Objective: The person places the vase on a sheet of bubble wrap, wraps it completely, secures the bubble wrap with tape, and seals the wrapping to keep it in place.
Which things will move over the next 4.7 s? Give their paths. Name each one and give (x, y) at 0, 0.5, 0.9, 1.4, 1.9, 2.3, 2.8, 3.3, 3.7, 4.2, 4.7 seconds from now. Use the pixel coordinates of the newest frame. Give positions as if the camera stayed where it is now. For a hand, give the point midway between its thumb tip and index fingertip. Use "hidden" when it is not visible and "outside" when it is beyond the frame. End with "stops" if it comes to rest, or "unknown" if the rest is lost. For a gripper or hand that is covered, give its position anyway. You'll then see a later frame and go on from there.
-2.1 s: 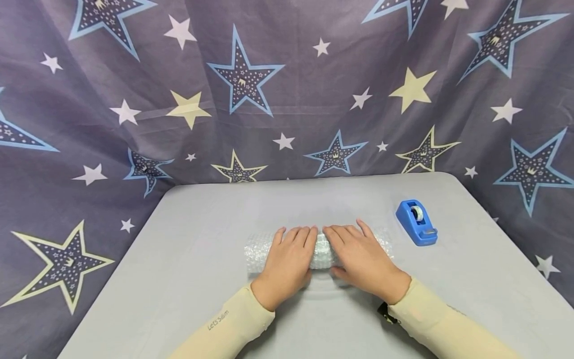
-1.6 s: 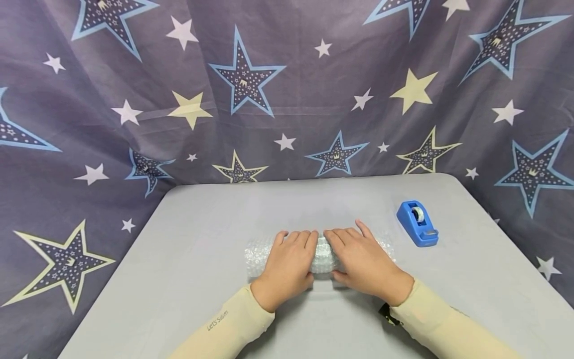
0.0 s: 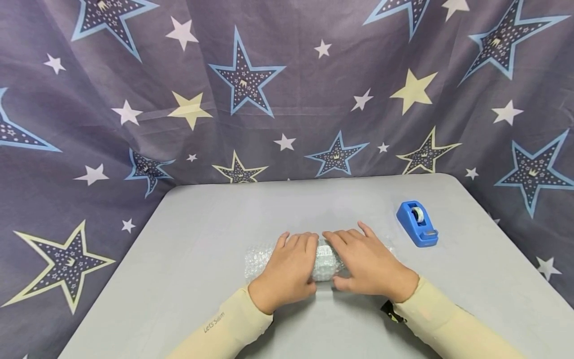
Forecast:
left hand: (306, 256) (305, 257) (303, 255) (303, 252) (303, 252) (303, 251) (304, 251) (303, 255) (303, 268) (304, 261) (304, 258)

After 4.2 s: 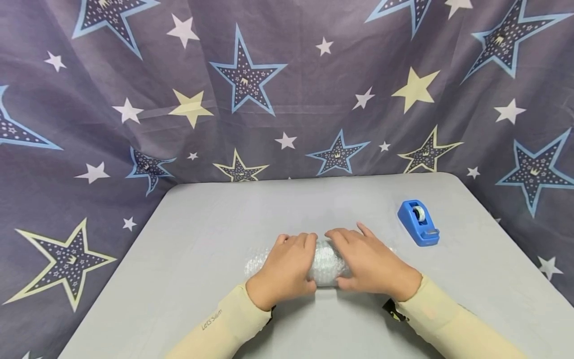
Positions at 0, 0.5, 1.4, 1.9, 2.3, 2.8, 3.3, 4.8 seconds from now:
vase in bubble wrap: (323, 264) (323, 259) (322, 254) (322, 253) (323, 252) (323, 251) (322, 252) (323, 265)

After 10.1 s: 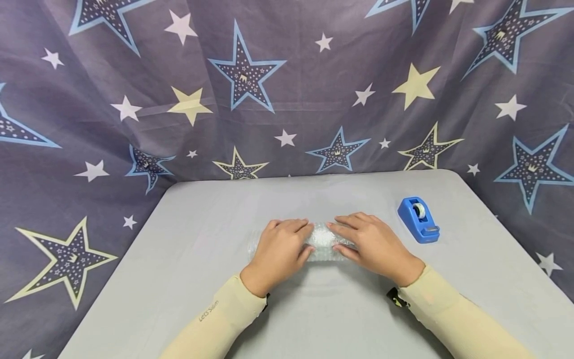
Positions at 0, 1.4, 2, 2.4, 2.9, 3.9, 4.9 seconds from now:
right hand: (323, 235) (328, 233) (350, 237) (381, 228) (418, 218) stops

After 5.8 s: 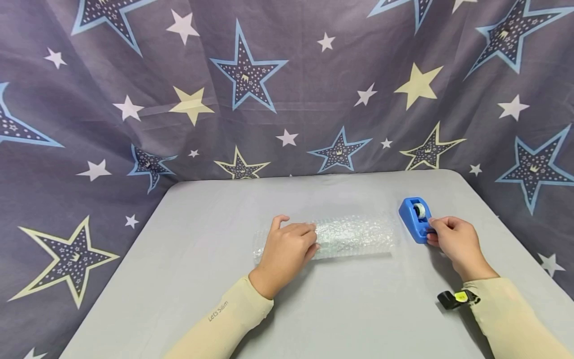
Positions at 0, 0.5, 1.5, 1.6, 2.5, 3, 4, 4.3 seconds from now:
piece of clear tape: hidden hidden (426, 226) (427, 228) (431, 235) (430, 236) (425, 222) (405, 205)
right hand: (421, 222) (423, 223) (422, 233) (423, 235) (423, 238) (423, 238) (421, 224) (396, 212)

